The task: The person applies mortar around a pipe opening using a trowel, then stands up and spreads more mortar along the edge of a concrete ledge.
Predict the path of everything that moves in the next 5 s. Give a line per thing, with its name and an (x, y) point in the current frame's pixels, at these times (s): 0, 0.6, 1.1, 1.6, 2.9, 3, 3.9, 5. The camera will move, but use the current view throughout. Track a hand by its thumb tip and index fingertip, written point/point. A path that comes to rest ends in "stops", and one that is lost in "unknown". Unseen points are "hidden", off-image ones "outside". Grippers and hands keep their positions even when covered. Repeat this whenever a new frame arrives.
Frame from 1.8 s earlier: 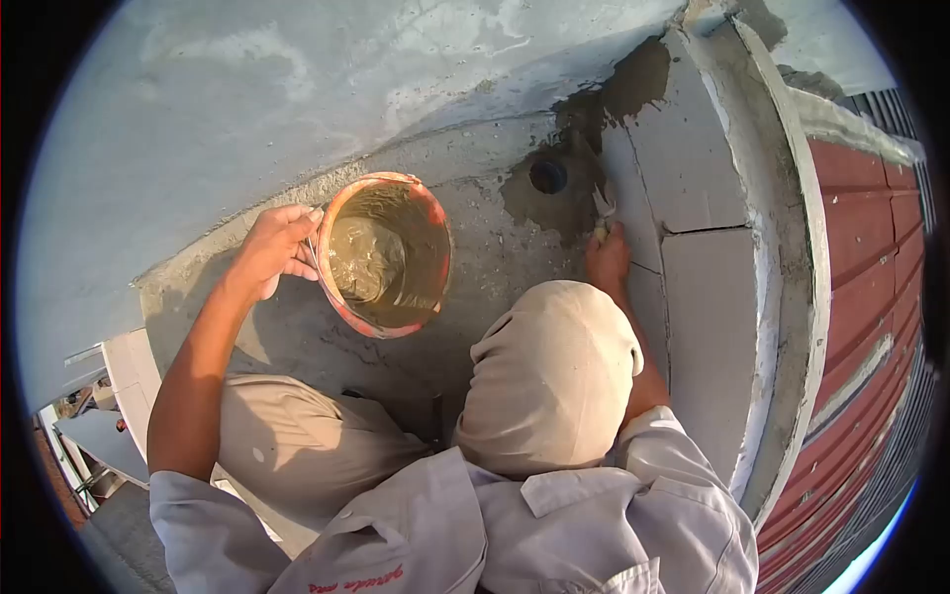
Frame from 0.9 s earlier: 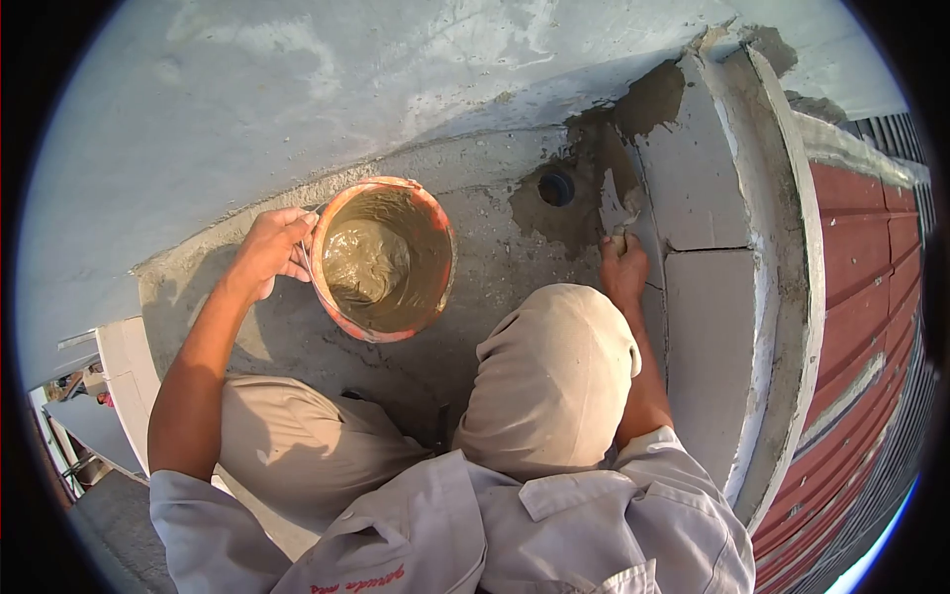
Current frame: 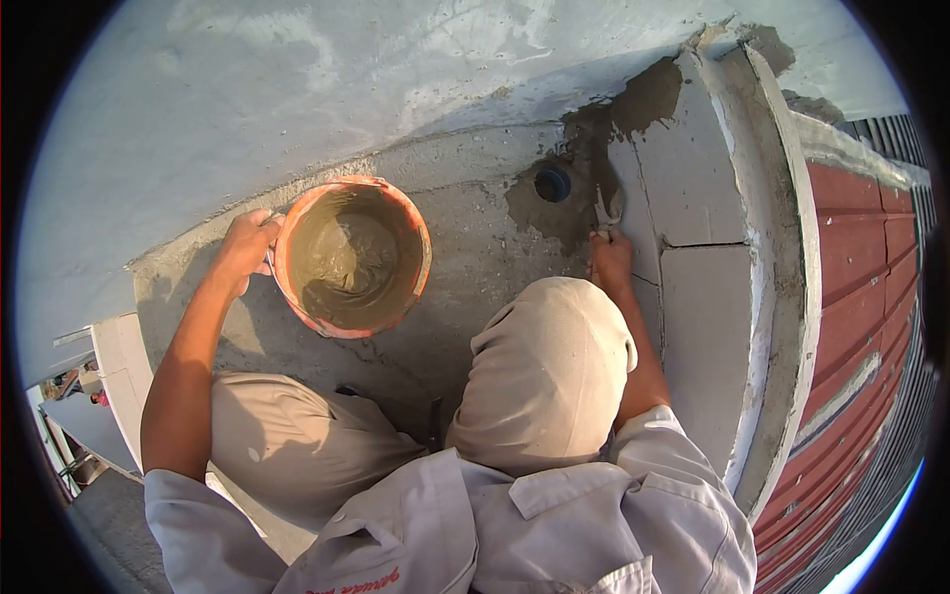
left hand: (283, 219)/(284, 230) (282, 223)/(262, 214) stops

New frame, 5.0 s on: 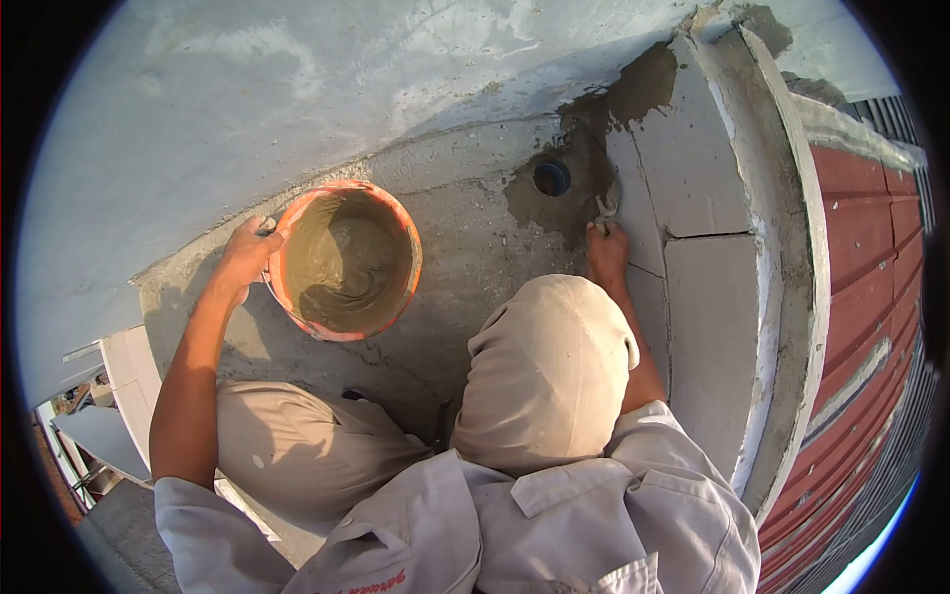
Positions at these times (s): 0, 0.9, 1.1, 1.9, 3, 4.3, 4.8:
pointed trowel with wooden handle: (606, 190) (588, 214) (586, 230) (583, 241) (578, 239) (543, 225) (548, 229)
right hand: (589, 225)/(597, 228) (584, 243)/(579, 255) (585, 263)/(582, 276) (585, 281)/(578, 289) (581, 274)/(577, 286) (553, 256)/(549, 275) (559, 272)/(555, 282)

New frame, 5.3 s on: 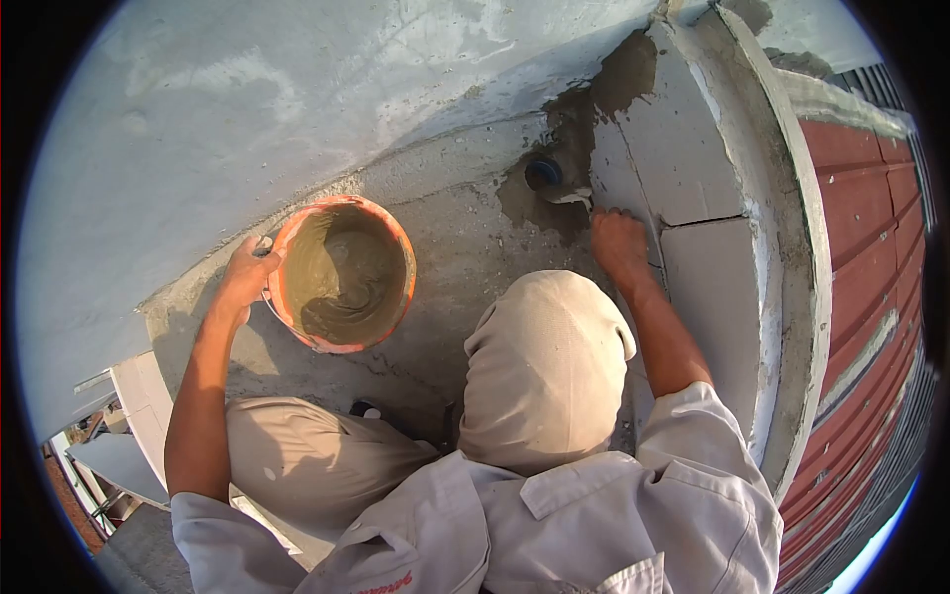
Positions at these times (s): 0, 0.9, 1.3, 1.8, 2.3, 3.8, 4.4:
orange plastic bucket: (341, 275) (342, 274) (344, 273) (371, 281) (375, 276) (344, 278) (345, 278)
pointed trowel with wooden handle: (567, 193) (588, 212) (605, 193) (438, 230) (398, 283) (580, 180) (506, 181)
left hand: (281, 251)/(256, 241) (283, 251)/(256, 239) (282, 249)/(258, 236) (312, 246)/(316, 257) (320, 246)/(325, 256) (280, 264)/(258, 252) (279, 267)/(257, 255)
right hand: (604, 227)/(605, 219) (577, 253)/(593, 239) (603, 245)/(620, 226) (516, 252)/(511, 224) (459, 272)/(459, 264) (566, 226)/(570, 225) (486, 204)/(487, 209)

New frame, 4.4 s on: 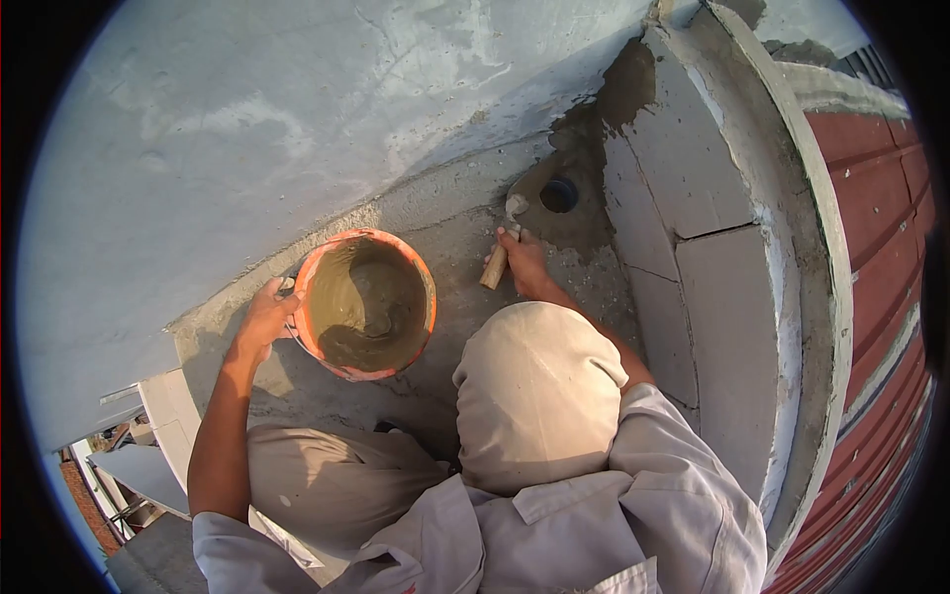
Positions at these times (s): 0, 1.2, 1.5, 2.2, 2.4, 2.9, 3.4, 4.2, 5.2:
pointed trowel with wooden handle: (520, 203) (563, 182) (534, 199) (560, 219) (561, 209) (530, 207) (553, 200) (569, 200) (515, 224)
right hand: (500, 227)/(503, 232) (553, 222)/(563, 224) (539, 243)/(553, 244) (558, 254)/(556, 259) (560, 233)/(553, 239) (518, 234)/(519, 243) (553, 236)/(568, 232) (573, 226)/(566, 234) (504, 261)/(504, 267)

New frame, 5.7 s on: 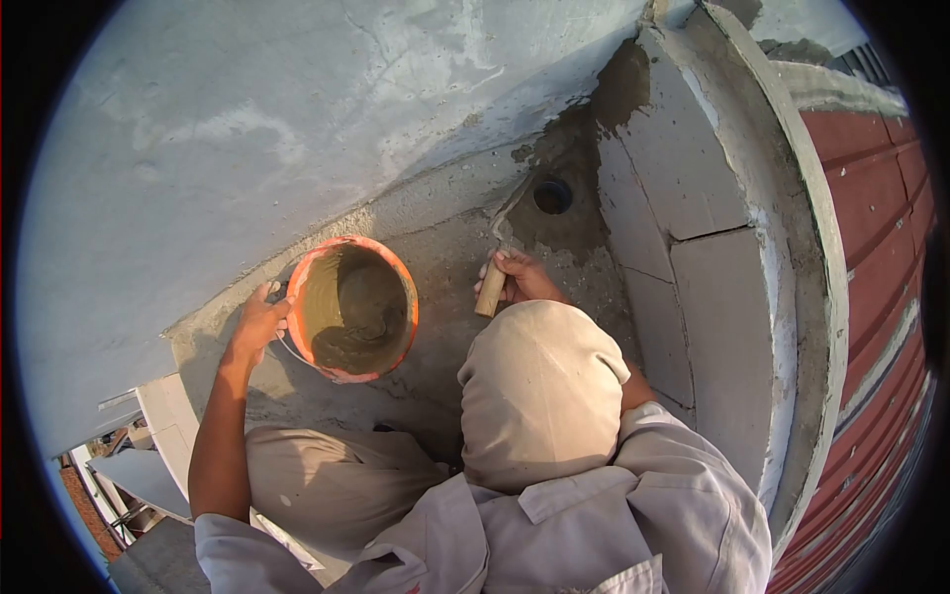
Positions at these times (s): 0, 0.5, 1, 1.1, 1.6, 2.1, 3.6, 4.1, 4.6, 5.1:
orange plastic bucket: (352, 309) (353, 309) (352, 309) (353, 310) (354, 308) (352, 308) (372, 308) stops
pointed trowel with wooden handle: (505, 217) (511, 204) (502, 223) (516, 211) (537, 205) (533, 199) (602, 202) (604, 198) (605, 211) (599, 193)
left hand: (291, 299)/(267, 287) (290, 301)/(267, 288) (290, 299)/(267, 288) (291, 299)/(268, 288) (291, 299)/(268, 287) (288, 298)/(265, 288) (297, 304)/(304, 303) (300, 296)/(305, 297) stops
right hand: (498, 253)/(493, 260) (498, 237)/(495, 243) (476, 259)/(487, 257) (486, 255)/(499, 251) (520, 257)/(540, 251) (540, 253)/(553, 247) (583, 244)/(598, 238) (586, 240)/(599, 238) (586, 264)/(600, 256) (585, 252)/(600, 243)

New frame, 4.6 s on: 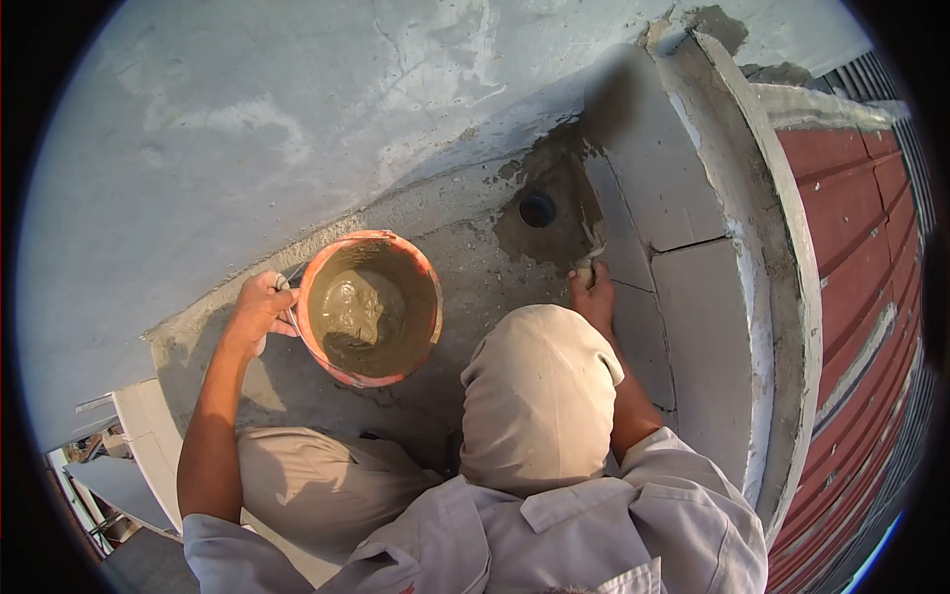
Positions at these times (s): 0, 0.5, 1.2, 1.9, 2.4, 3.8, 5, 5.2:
pointed trowel with wooden handle: (591, 224) (586, 207) (585, 194) (583, 184) (575, 161) (568, 143) (385, 308) (391, 320)
left hand: (296, 290)/(291, 293) (299, 293)/(296, 295) (299, 296)/(296, 300) (300, 293)/(296, 298) (296, 297)/(292, 301) (295, 302)/(290, 307) (323, 297)/(324, 306) (320, 296)/(323, 304)
right hand: (572, 274)/(585, 266) (571, 263)/(585, 254) (562, 230)/(572, 225) (577, 247)/(592, 234) (642, 185)/(638, 171) (601, 130)/(607, 138) (436, 289)/(436, 278) (441, 303)/(445, 297)

